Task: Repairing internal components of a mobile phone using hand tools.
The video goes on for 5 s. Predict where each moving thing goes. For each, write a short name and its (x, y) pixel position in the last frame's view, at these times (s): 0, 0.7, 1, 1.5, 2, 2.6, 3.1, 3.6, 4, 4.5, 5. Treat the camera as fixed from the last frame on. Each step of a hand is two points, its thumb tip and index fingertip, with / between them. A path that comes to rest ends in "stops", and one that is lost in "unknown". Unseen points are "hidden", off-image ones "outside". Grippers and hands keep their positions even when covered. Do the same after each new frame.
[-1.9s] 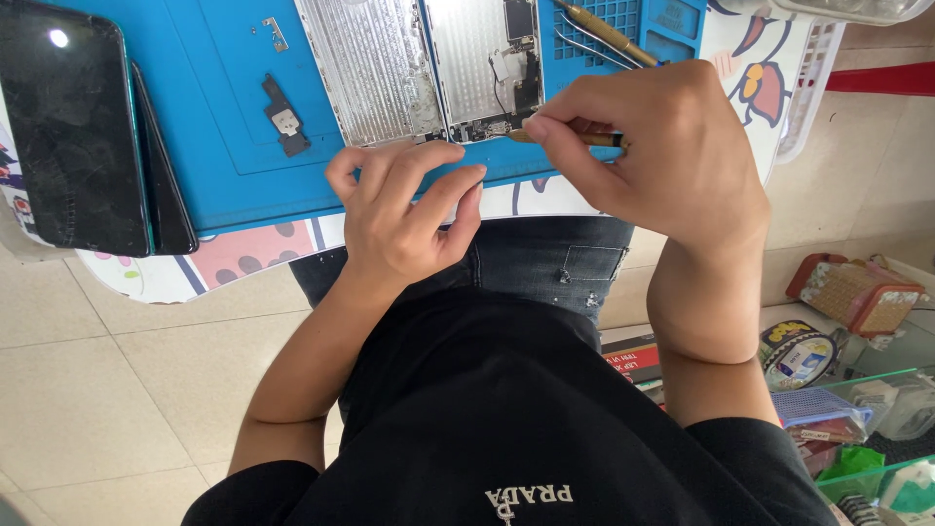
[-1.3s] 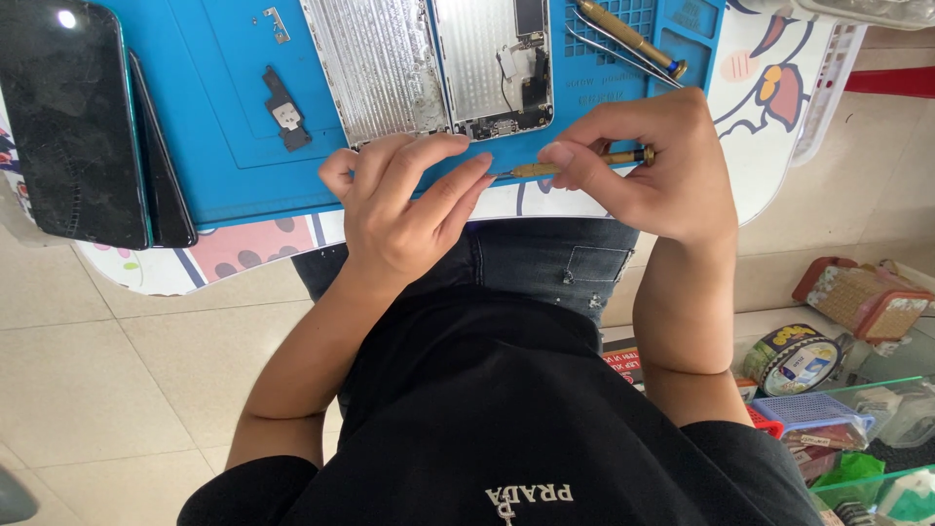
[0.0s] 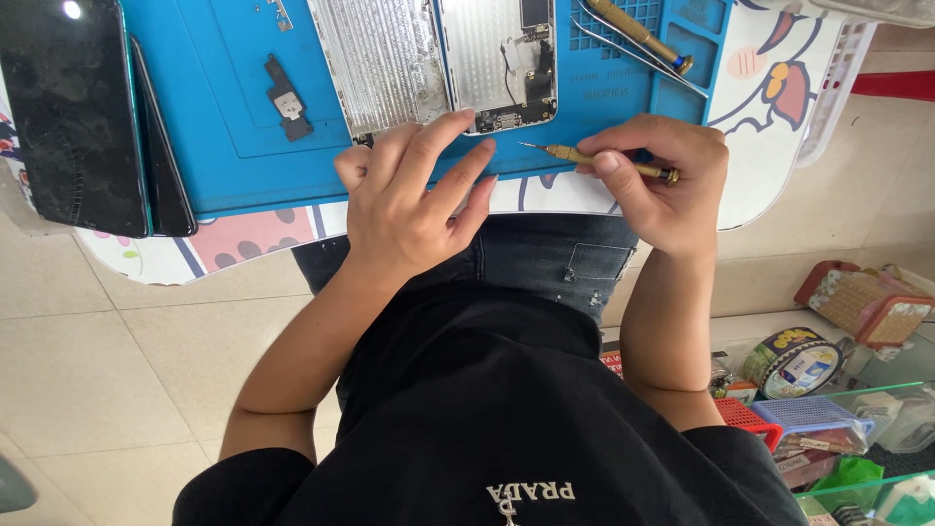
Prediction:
gold precision screwdriver with black band: (609, 162) (613, 148) (570, 102) (559, 108) (561, 111) (532, 141) (516, 132) (499, 123) (551, 121) (619, 118) (583, 135)
left hand: (484, 178)/(485, 147) (483, 171)/(476, 127) (481, 163)/(455, 98) (483, 161)/(460, 99) (485, 162)/(463, 101) (480, 165)/(460, 100) (478, 166)/(458, 105) (480, 167)/(460, 107) (482, 166)/(459, 108) (483, 165)/(463, 105) (484, 165)/(468, 110)
right hand: (598, 149)/(597, 148) (588, 149)/(595, 128) (553, 89)/(540, 92) (531, 91)/(529, 100) (529, 94)/(532, 102) (502, 140)/(511, 127) (494, 124)/(490, 89) (490, 162)/(458, 82) (486, 141)/(510, 94) (582, 119)/(584, 101) (545, 131)/(548, 116)

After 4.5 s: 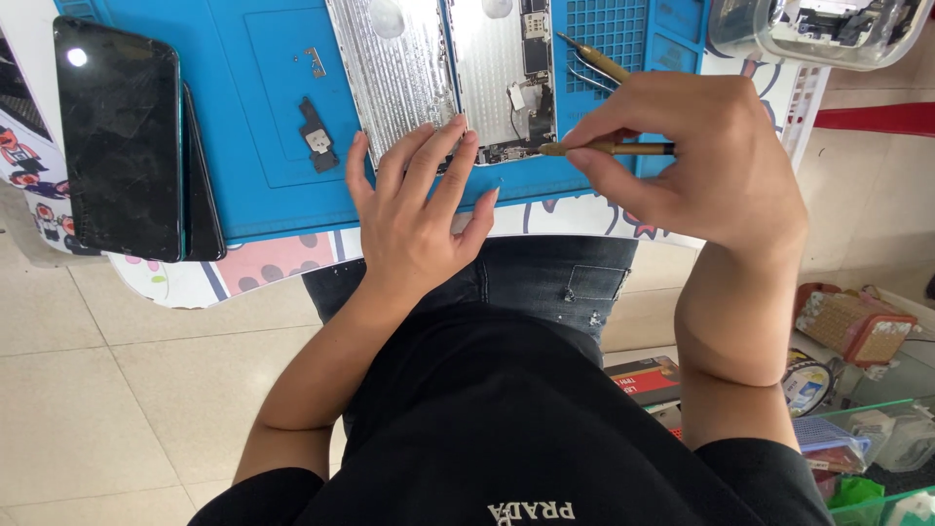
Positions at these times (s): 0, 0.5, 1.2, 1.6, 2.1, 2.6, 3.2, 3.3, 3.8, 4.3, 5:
gold precision screwdriver with black band: (611, 149) (578, 164) (579, 159) (578, 161) (576, 158) (588, 155) stops
left hand: (488, 192)/(471, 139) (489, 192)/(475, 143) (490, 190)/(476, 142) (491, 190)/(477, 144) (492, 190)/(479, 144) (492, 196)/(490, 171) (477, 152)/(473, 159) (474, 152)/(473, 158) (480, 151)/(473, 152) (497, 174)/(485, 175) (460, 215)/(462, 194)
right hand: (579, 151)/(580, 135) (544, 161)/(547, 148) (550, 157)/(550, 145) (548, 158)/(551, 146) (548, 158)/(552, 143) (567, 154)/(571, 141) (574, 148)/(577, 143) (574, 148)/(575, 138) (574, 146)/(575, 143) (574, 145)/(577, 139) (572, 146)/(575, 135)

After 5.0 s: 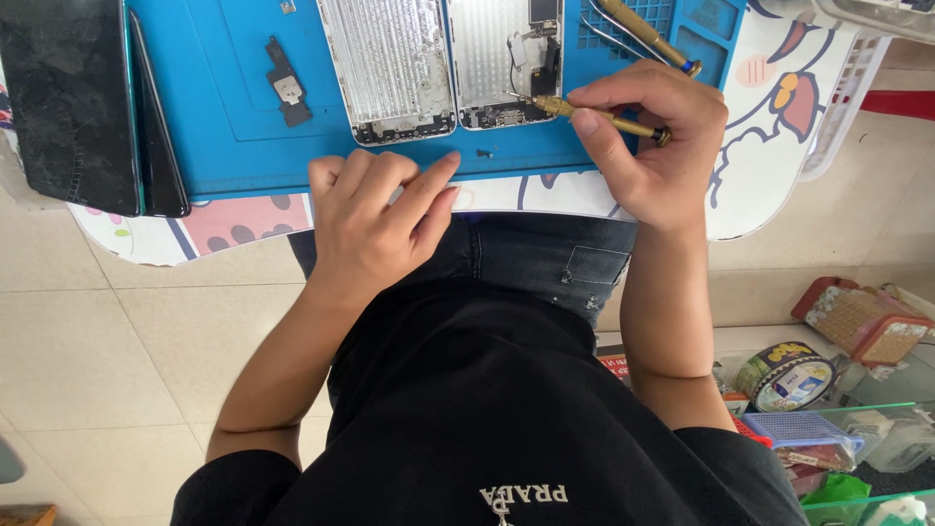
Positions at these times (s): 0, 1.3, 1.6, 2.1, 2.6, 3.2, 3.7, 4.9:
gold precision screwdriver with black band: (602, 120) (595, 128) (592, 127) (589, 127) (588, 128) (594, 127) (588, 133) (584, 149)
tiny black phone component: (484, 153) (499, 156) (499, 154) (468, 155) (461, 148) (481, 160) (480, 148) hidden
left hand: (453, 185)/(454, 161) (493, 159)/(489, 153) (496, 155)/(484, 152) (460, 160)/(456, 154) (448, 154)/(463, 149) (482, 162)/(469, 152) (481, 170)/(476, 155) (486, 180)/(498, 142)
right hand: (583, 111)/(587, 98) (571, 113)/(578, 118) (570, 111)/(576, 113) (572, 115)/(572, 115) (567, 115)/(572, 117) (578, 116)/(590, 112) (565, 126)/(577, 114) (564, 140)/(574, 142)

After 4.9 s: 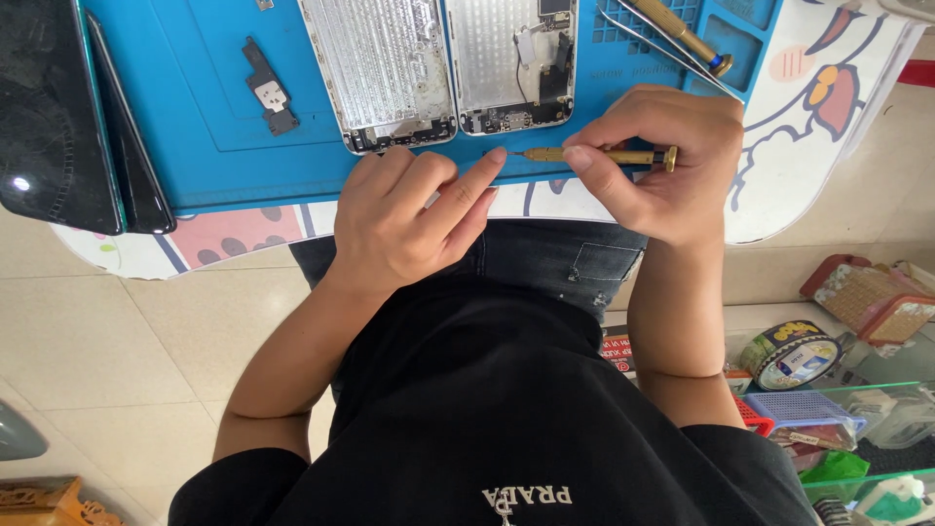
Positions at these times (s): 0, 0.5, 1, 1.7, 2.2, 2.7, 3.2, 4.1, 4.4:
gold precision screwdriver with black band: (599, 156) (608, 151) (607, 147) (610, 144) (610, 92) (583, 115) (567, 122) hidden hidden
left hand: (490, 189)/(505, 151) (483, 187)/(496, 149) (472, 175)/(478, 137) (471, 176)/(480, 149) (494, 169)/(487, 91) (498, 166)/(479, 88) (503, 167)/(481, 92) (498, 163)/(468, 93) (495, 166)/(469, 92)
right hand: (577, 146)/(588, 148) (586, 136)/(596, 137) (584, 132)/(594, 133) (591, 130)/(601, 130) (591, 89)/(588, 75) (549, 107)/(560, 93) (531, 110)/(544, 106) (514, 124)/(467, 68) (508, 129)/(532, 89)

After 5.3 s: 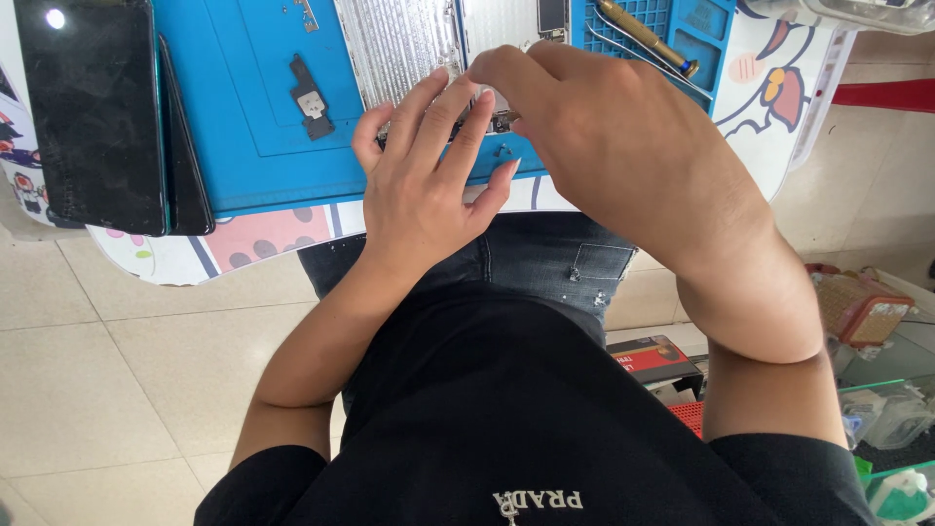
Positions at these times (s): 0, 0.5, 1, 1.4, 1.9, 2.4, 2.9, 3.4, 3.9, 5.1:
gold precision screwdriver with black band: hidden (637, 135) (635, 146) (670, 138) (635, 103) (586, 105) (568, 111) (541, 125) hidden (610, 130)
left hand: (505, 160)/(484, 96) (512, 171)/(509, 115) (540, 195)/(546, 150) (540, 196)/(550, 152) (516, 174)/(513, 111) (504, 164)/(482, 91) (503, 161)/(482, 88) (499, 185)/(502, 158) (484, 158)/(448, 86) (495, 157)/(474, 82)
right hand: (513, 122)/(496, 71) (604, 135)/(638, 75) (608, 142)/(643, 94) (653, 140)/(684, 97) (657, 65)/(636, 80) (580, 116)/(575, 95) (544, 116)/(554, 101) (510, 130)/(521, 111) (490, 110)/(484, 68) (586, 134)/(599, 127)

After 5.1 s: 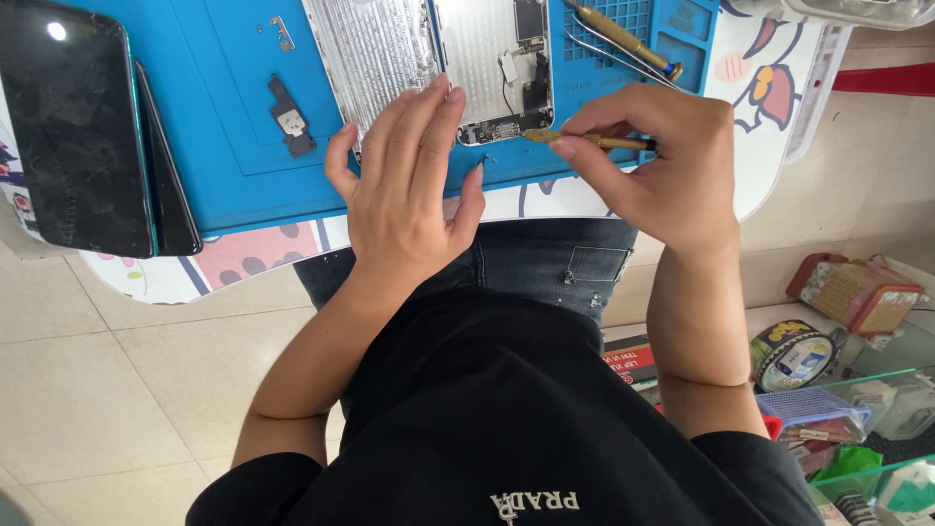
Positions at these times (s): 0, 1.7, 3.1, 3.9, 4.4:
gold precision screwdriver with black band: (592, 140) (561, 131) (566, 93) (544, 117) (521, 139)
left hand: (477, 168)/(451, 94) (480, 168)/(460, 105) (478, 173)/(463, 151) stops
right hand: (567, 144)/(580, 137) (529, 119)/(547, 124) (546, 95)/(550, 91) (509, 114)/(523, 104) (495, 143)/(492, 126)

